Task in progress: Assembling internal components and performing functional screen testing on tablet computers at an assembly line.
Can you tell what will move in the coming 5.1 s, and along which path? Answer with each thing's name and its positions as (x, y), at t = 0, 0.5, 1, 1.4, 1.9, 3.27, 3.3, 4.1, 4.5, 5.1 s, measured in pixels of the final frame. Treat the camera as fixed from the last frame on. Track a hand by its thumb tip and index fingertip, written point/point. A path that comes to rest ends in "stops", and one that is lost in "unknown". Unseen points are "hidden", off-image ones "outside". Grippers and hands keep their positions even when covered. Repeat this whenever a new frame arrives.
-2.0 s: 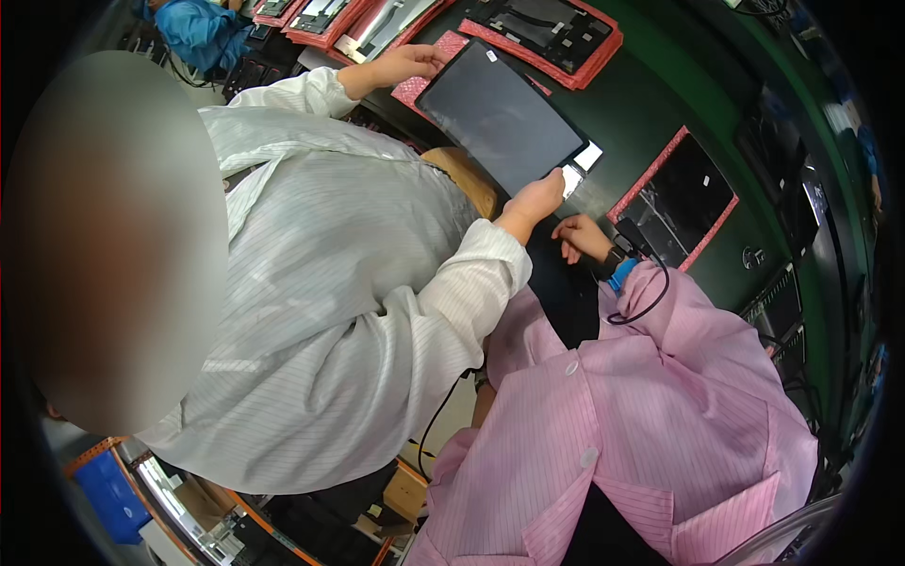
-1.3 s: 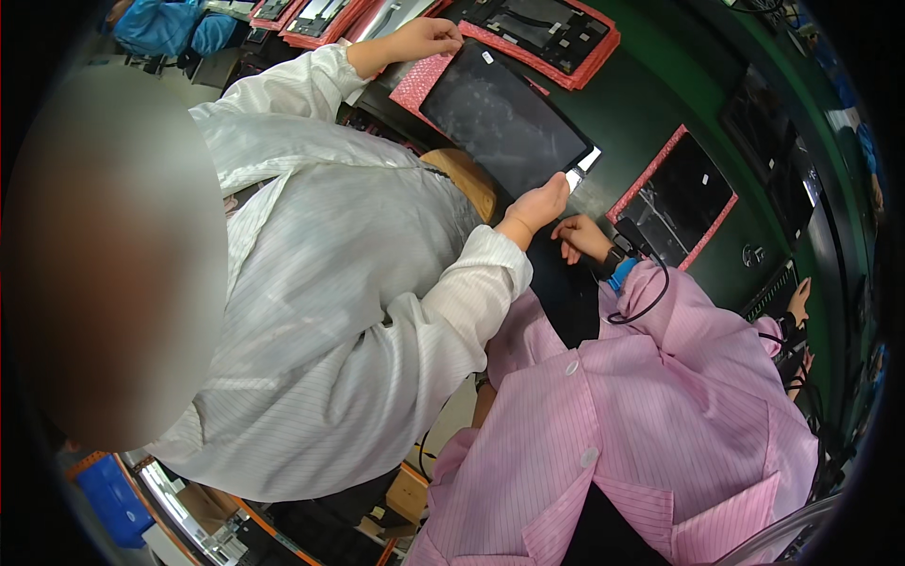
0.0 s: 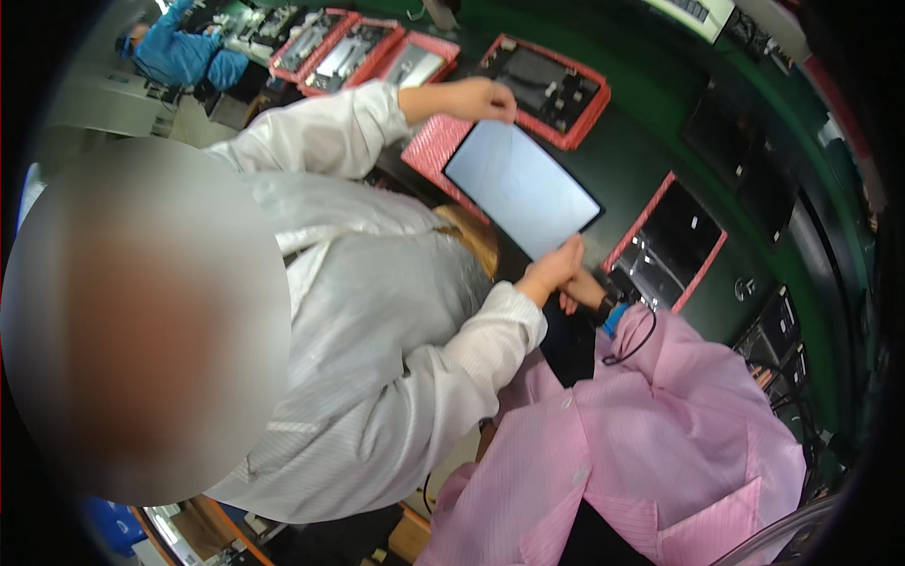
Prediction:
left hand: (567, 260)/(568, 246) (568, 257)/(565, 249) (557, 226)/(552, 227) (555, 206)/(558, 220) (490, 203)/(488, 186) (480, 282)/(473, 283) (478, 283)/(472, 284) (526, 273)/(524, 281) (460, 218)/(465, 218) (408, 176)/(407, 177)
right hand: (559, 283)/(554, 290) (557, 298)/(554, 306) (689, 531)/(683, 553) (663, 535)/(691, 542) (612, 316)/(597, 294) (591, 273)/(583, 272) (591, 271)/(584, 269) (571, 264)/(570, 257) (567, 275)/(563, 269) (579, 282)/(572, 282)

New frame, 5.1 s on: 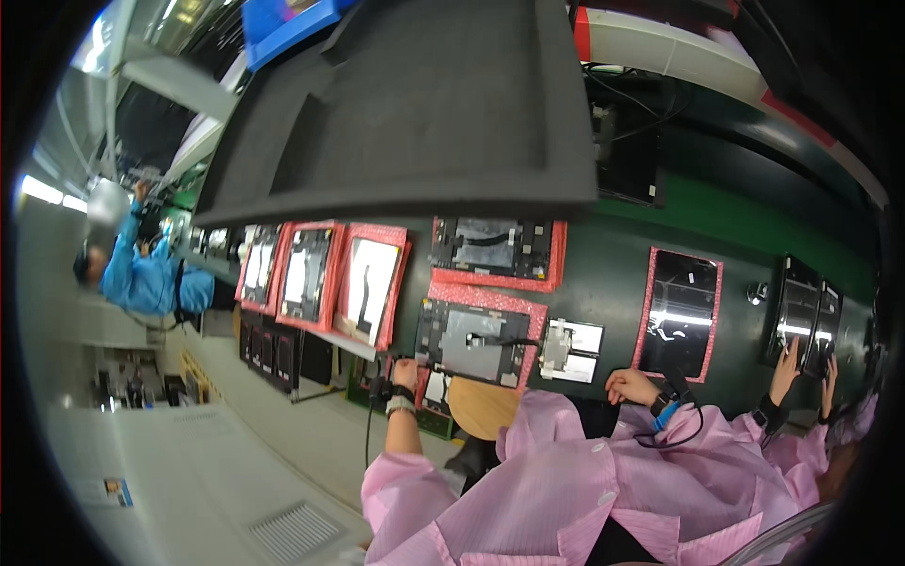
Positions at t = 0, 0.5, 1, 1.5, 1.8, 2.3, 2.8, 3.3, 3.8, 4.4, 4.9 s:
black tablet screen assembly with ribbon cable: (472, 342) (472, 342) (475, 340) (460, 336) (519, 340) (615, 337) (557, 344) (559, 347) (536, 343) (525, 327) (518, 322)
left hand: (414, 361)/(413, 361) (413, 356)/(401, 356) (414, 353)/(404, 353) (419, 357)/(406, 357) (456, 389)/(445, 371) (454, 358)/(452, 335) (461, 336)/(471, 306) (466, 356)/(481, 334) (466, 333)/(491, 327) (462, 331)/(486, 322) (465, 325)/(487, 320)
right hand: (613, 387)/(607, 390) (615, 389)/(610, 395) (592, 405)/(589, 398) (434, 370)/(426, 344) (477, 378)/(480, 357) (620, 421)/(633, 396) (613, 400)/(610, 383) (622, 382)/(614, 369) (610, 359)/(595, 343) (564, 340)/(608, 319) (525, 360)/(540, 335)

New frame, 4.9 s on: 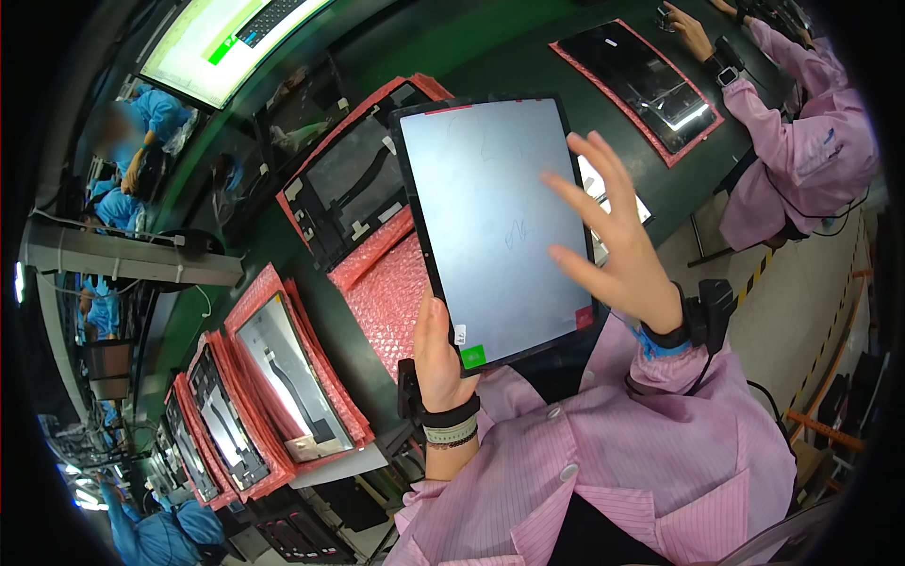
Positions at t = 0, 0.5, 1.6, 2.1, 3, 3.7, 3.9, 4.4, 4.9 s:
black tablet screen assembly with ribbon cable: (495, 231) (497, 226) (519, 226) (520, 231) (586, 179) (433, 310) (445, 315) (470, 294) (468, 289)
left hand: (429, 299)/(452, 268) (434, 297)/(454, 264) (428, 297)/(454, 267) (423, 294)/(453, 272) (389, 313)/(364, 268) (330, 345)/(332, 291) (329, 384)/(320, 333) (368, 345)/(363, 317) (381, 341)/(364, 318)
right hand: (558, 251)/(541, 180) (539, 337)/(519, 310) (614, 352)/(619, 201) (630, 237)/(605, 200) (680, 251)/(666, 209) (503, 351)/(503, 339) (500, 379)/(476, 367) (507, 367)/(482, 355) (501, 363)/(475, 351)

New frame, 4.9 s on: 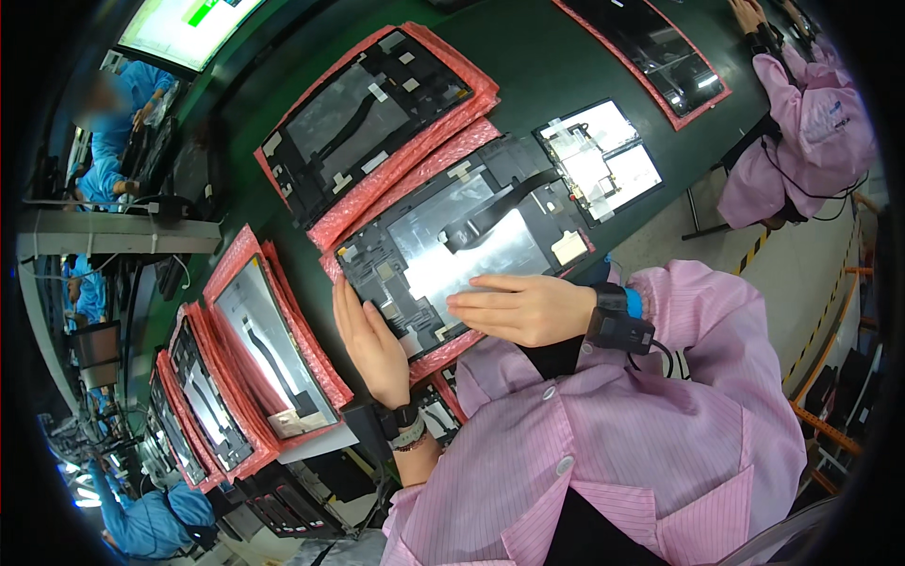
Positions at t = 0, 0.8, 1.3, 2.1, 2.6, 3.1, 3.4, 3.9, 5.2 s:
black tablet screen assembly with ribbon cable: (460, 248) (447, 248) (447, 248) (447, 248) (444, 257) (439, 255) (375, 198) (367, 166) (446, 248)
left hand: (366, 305)/(347, 280) (474, 231)/(469, 229) (481, 239)/(479, 235) (484, 233)/(480, 231) (394, 330)/(355, 288) (381, 390)/(329, 375) (407, 369)/(348, 359) (412, 387)/(401, 354) (395, 354)/(360, 331)
right hand: (495, 328)/(467, 315) (505, 238)/(493, 208) (503, 240)/(500, 221) (509, 238)/(506, 221) (500, 319)/(466, 289) (492, 307)/(470, 290) (401, 184)/(382, 165) (371, 134)/(365, 123) (613, 169)/(607, 143)

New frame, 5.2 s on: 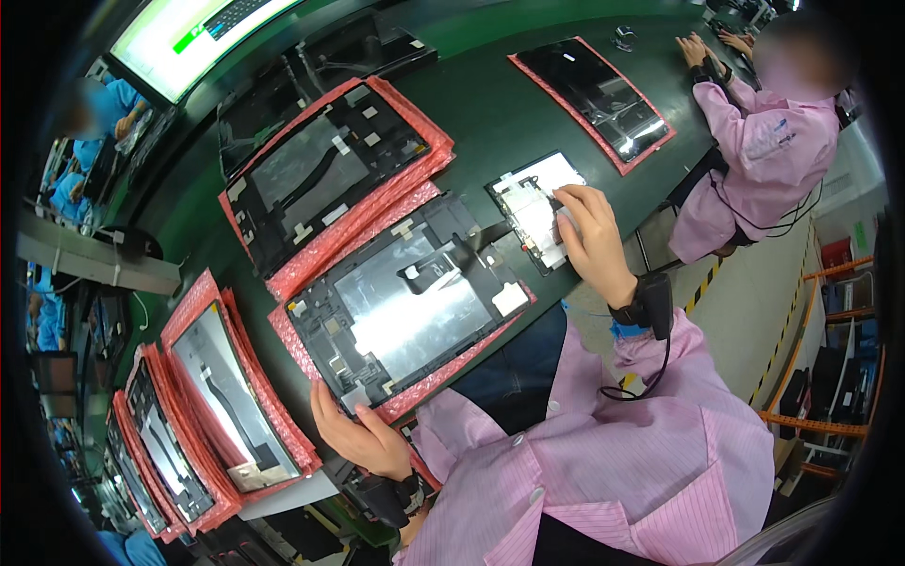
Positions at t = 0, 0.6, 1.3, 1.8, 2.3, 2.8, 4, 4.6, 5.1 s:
left hand: (356, 407)/(319, 384) (361, 418)/(321, 400) (437, 287)/(432, 274) (433, 282)/(425, 276) (434, 285)/(426, 278) (431, 285)/(424, 279) (357, 355)/(341, 342) (401, 374)/(353, 346) (401, 373)/(381, 330)
right hand: (562, 217)/(557, 193) (563, 215)/(556, 196) (459, 265)/(451, 253) (448, 281)/(450, 270) (450, 279)/(451, 270) (453, 273)/(451, 265) (456, 259)/(440, 252) (430, 335)/(389, 320) (432, 325)/(386, 309)

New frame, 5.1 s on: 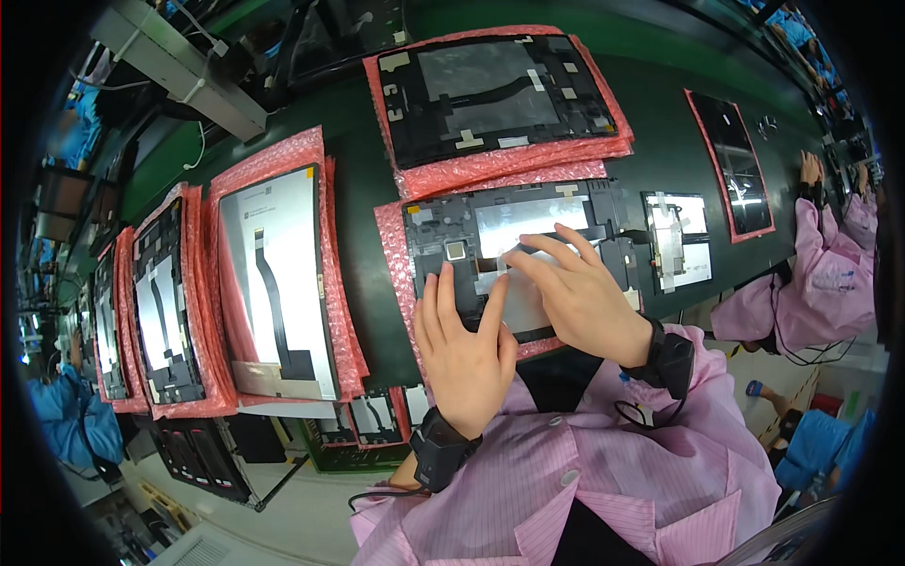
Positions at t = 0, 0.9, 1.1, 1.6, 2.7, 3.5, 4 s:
left hand: (494, 326)/(500, 276) (484, 274)/(462, 272) (478, 268)/(466, 269) (476, 275)/(468, 279) (476, 269)/(464, 270) (477, 270)/(464, 267) (431, 370)/(405, 350)
right hand: (548, 293)/(518, 258) (557, 295)/(531, 256) (586, 284)/(579, 239) (599, 259)/(603, 237) (534, 297)/(514, 261) (533, 318)/(514, 293) (531, 349)/(509, 306)

